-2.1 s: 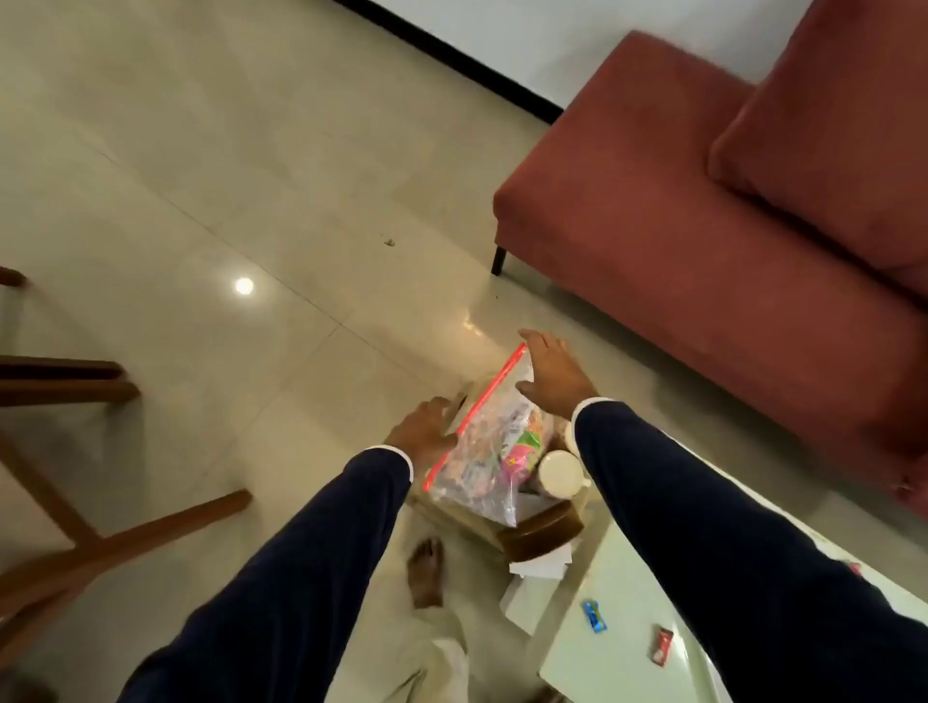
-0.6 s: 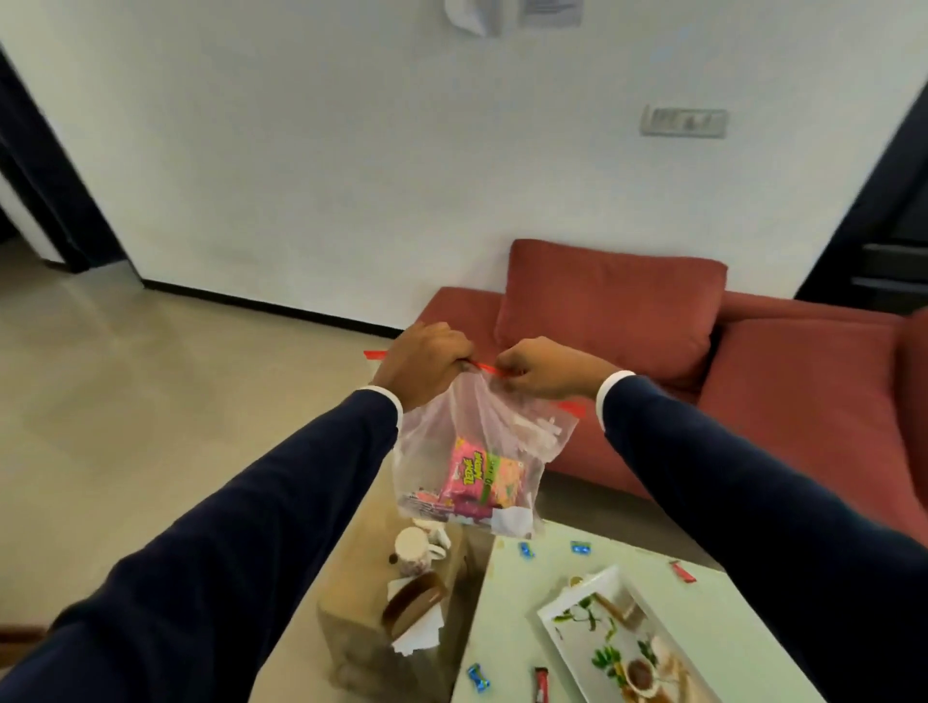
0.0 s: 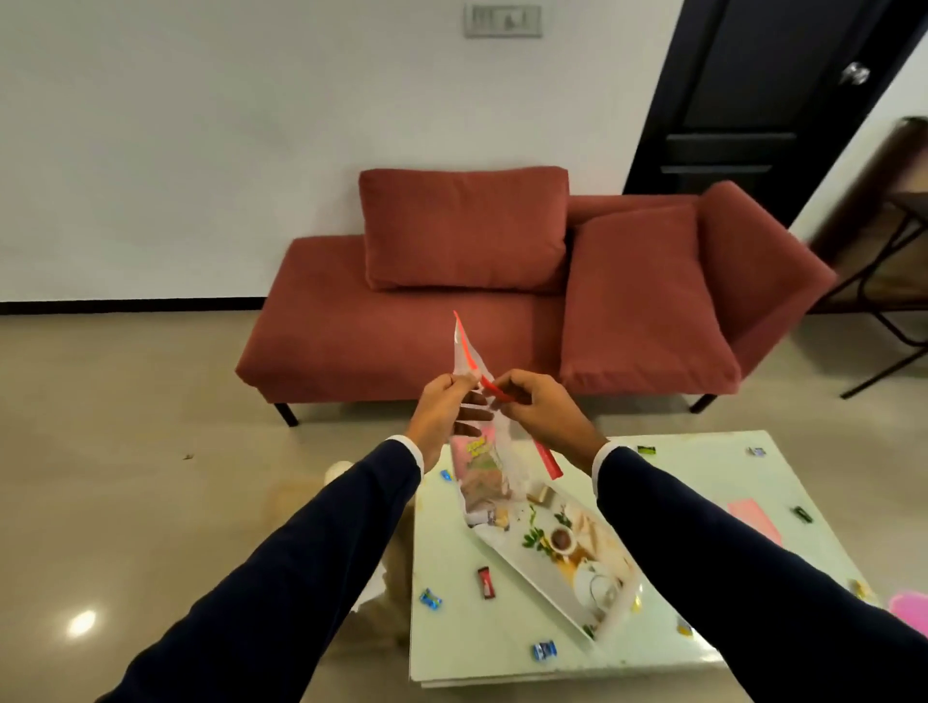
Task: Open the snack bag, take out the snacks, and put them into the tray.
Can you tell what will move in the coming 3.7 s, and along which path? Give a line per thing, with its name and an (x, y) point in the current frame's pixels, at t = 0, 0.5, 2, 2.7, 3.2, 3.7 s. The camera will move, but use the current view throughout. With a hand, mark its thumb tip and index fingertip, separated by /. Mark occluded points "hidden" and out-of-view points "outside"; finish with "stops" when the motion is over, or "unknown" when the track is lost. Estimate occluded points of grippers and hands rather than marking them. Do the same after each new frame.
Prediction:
clear zip bag with red seal: (490, 442) (590, 483) (608, 456) (579, 459) (573, 451) (564, 446)
pink snack packet: (476, 457) (573, 502) (600, 478) (577, 488) (568, 483) (558, 474)
left hand: (477, 373)/(479, 391) (569, 415)/(573, 422) (578, 412)/(587, 415) (555, 411)/(562, 420) (495, 391)/(502, 400) (509, 386)/(523, 369)
right hand: (499, 406)/(490, 399) (579, 415)/(574, 408) (585, 400)/(588, 406) (585, 395)/(593, 400) (643, 386)/(628, 391) (566, 443)/(545, 440)

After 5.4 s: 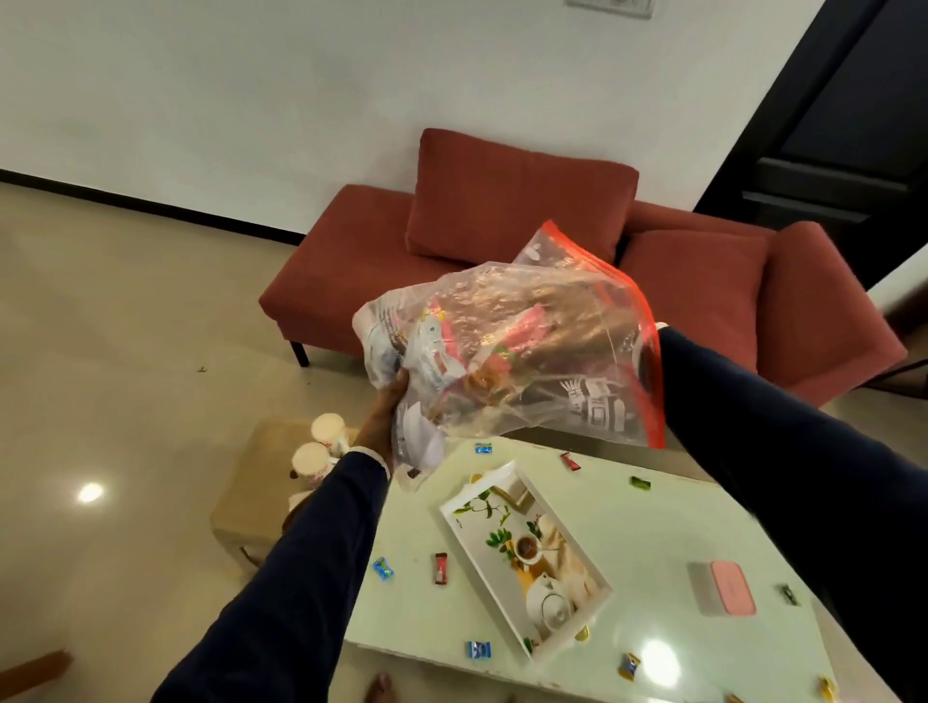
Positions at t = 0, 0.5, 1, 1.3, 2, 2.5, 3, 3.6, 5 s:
clear zip bag with red seal: hidden hidden (482, 354) (441, 371) (416, 432) (404, 445) (460, 496) (516, 524) (401, 504)
pink snack packet: hidden hidden (559, 335) (609, 399) (476, 513) (465, 506) (464, 486) stops
pink snack packet: hidden hidden (443, 371) (420, 378) (396, 442) (383, 457) (436, 502) (475, 519) (503, 487)
salted peanuts packet: hidden hidden (376, 354) (352, 380) (347, 449) (336, 461) (396, 475) (441, 473) (333, 487)
red and yellow snack packet: hidden hidden (413, 436) (407, 442) (395, 494) (380, 508) (411, 547) (441, 549) (358, 557)

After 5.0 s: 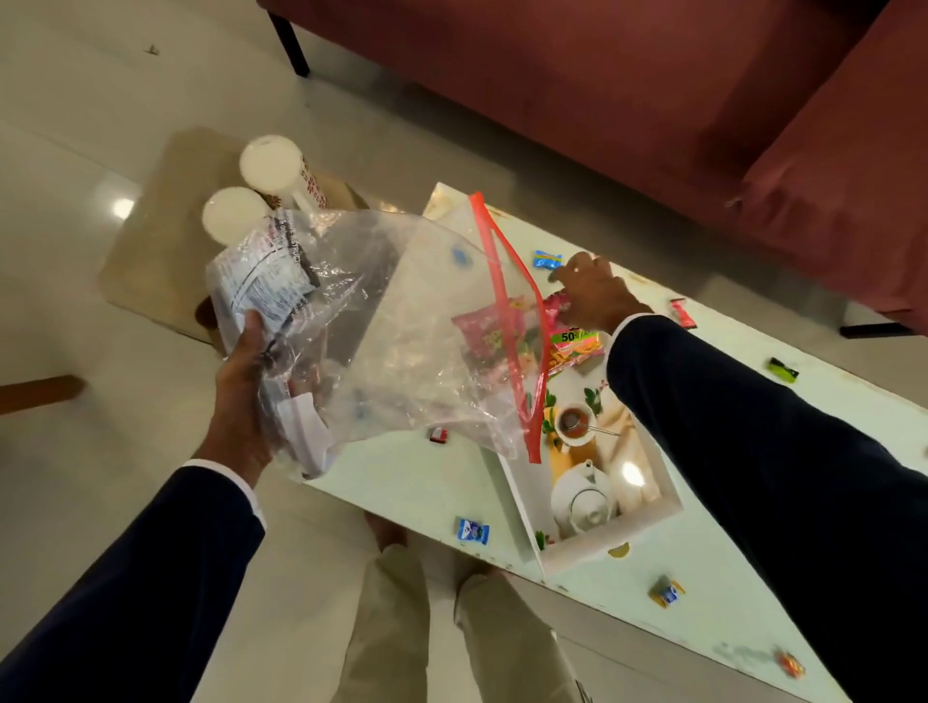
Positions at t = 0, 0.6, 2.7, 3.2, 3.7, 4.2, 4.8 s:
clear zip bag with red seal: (384, 333) (514, 424) (379, 286) (543, 405) (575, 462) (555, 447) (428, 326)
pink snack packet: (566, 333) (567, 311) stops
salted peanuts packet: (265, 278) (406, 323) (518, 388) stops
red and yellow snack packet: (294, 406) (383, 448) (277, 376) (413, 426) (452, 456) (486, 431) (668, 379)
left hand: (258, 317)/(298, 318) (394, 349)/(425, 373) (224, 300)/(294, 312) (422, 330)/(453, 346) (475, 349)/(504, 387) (452, 352)/(470, 335) (329, 316)/(325, 280)
right hand: (559, 322)/(556, 284) (589, 402)/(555, 354) (533, 390)/(557, 365) (634, 402)/(621, 381) unknown

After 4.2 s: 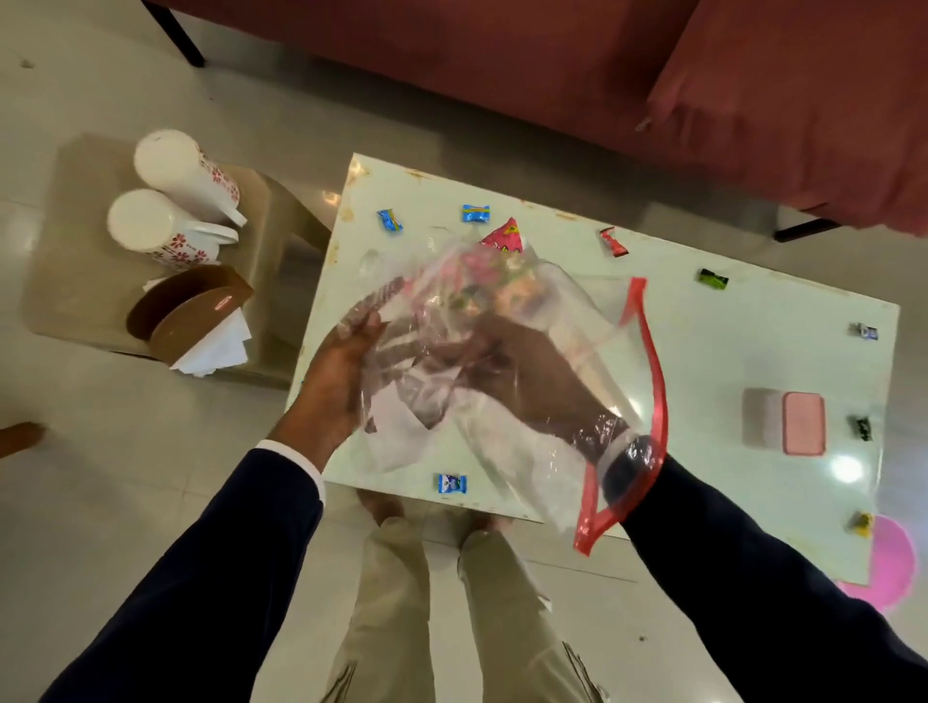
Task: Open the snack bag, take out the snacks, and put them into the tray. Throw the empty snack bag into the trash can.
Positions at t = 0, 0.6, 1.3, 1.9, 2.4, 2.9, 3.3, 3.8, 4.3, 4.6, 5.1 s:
clear zip bag with red seal: (500, 384) (354, 292) (350, 316) (495, 381) (677, 602) outside outside outside outside outside (850, 543)
red and yellow snack packet: (428, 380) (601, 304) (531, 303) stops
left hand: (384, 314)/(401, 295) (248, 297)/(241, 265) (251, 312)/(254, 285) (474, 320)/(482, 299) (680, 565)/(738, 520) outside outside outside outside outside/(922, 568) (893, 567)/(897, 544)
right hand: (450, 364)/(454, 354) (632, 299)/(626, 290) (551, 280)/(568, 278) (575, 378)/(554, 353) (671, 592)/(736, 462) outside outside outside outside outside (858, 566)/(853, 538)

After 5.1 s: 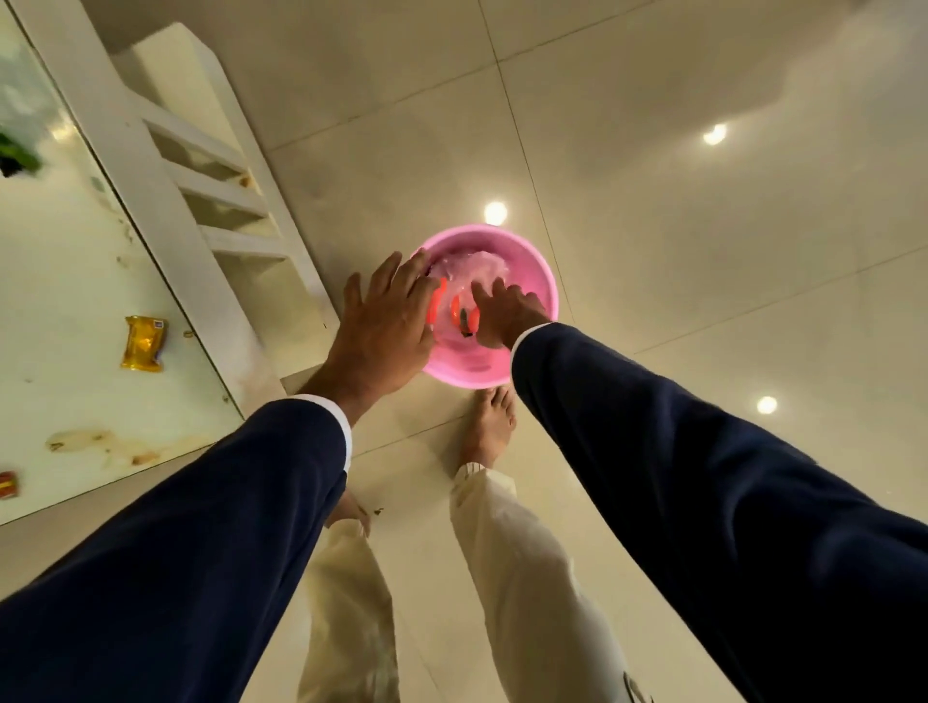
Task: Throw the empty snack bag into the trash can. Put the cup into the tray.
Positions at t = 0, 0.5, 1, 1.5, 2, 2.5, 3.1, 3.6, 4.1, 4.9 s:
clear zip bag with red seal: (464, 293) (420, 322) stops
left hand: (421, 326)/(430, 278) (348, 364)/(322, 277) unknown
right hand: (475, 323)/(478, 279) (409, 362)/(406, 266) unknown

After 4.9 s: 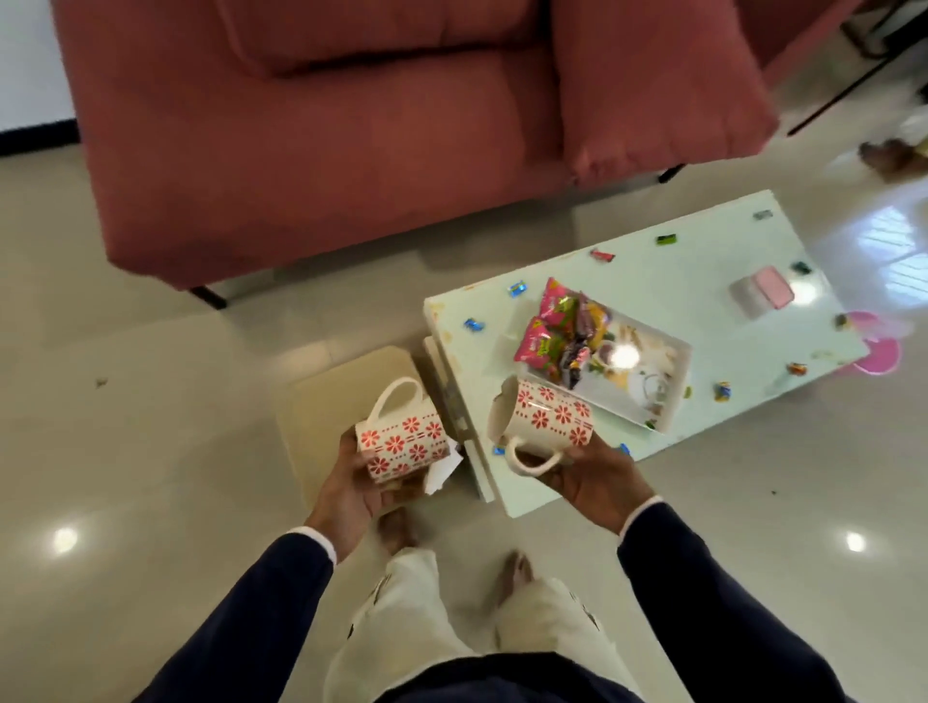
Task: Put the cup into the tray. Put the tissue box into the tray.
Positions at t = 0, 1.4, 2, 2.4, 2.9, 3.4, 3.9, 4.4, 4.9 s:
white mug with red flowers: (402, 439) (677, 369) (624, 376) (614, 372) stops
white mug with red flowers: (544, 417) (746, 339) (630, 337) (621, 338) stops
brown wooden tissue holder: (439, 467) (439, 467) (439, 467) (439, 467) (439, 467) (439, 467) (417, 457) (415, 466) (401, 438)
left hand: (378, 450)/(381, 427) (702, 374)/(661, 349) (643, 384)/(614, 362) (630, 382)/(601, 361) (631, 409)/(613, 410) (484, 507)/(482, 521) (404, 521)/(402, 531) (394, 501)/(384, 489) (384, 454)/(367, 440)
right hand: (556, 453)/(535, 415) (758, 353)/(745, 315) (647, 354)/(617, 327) (637, 350)/(607, 326) (654, 357)/(620, 344) (531, 450)/(510, 424) (458, 475)/(428, 450) (441, 449)/(402, 441) (394, 451)/(386, 411)

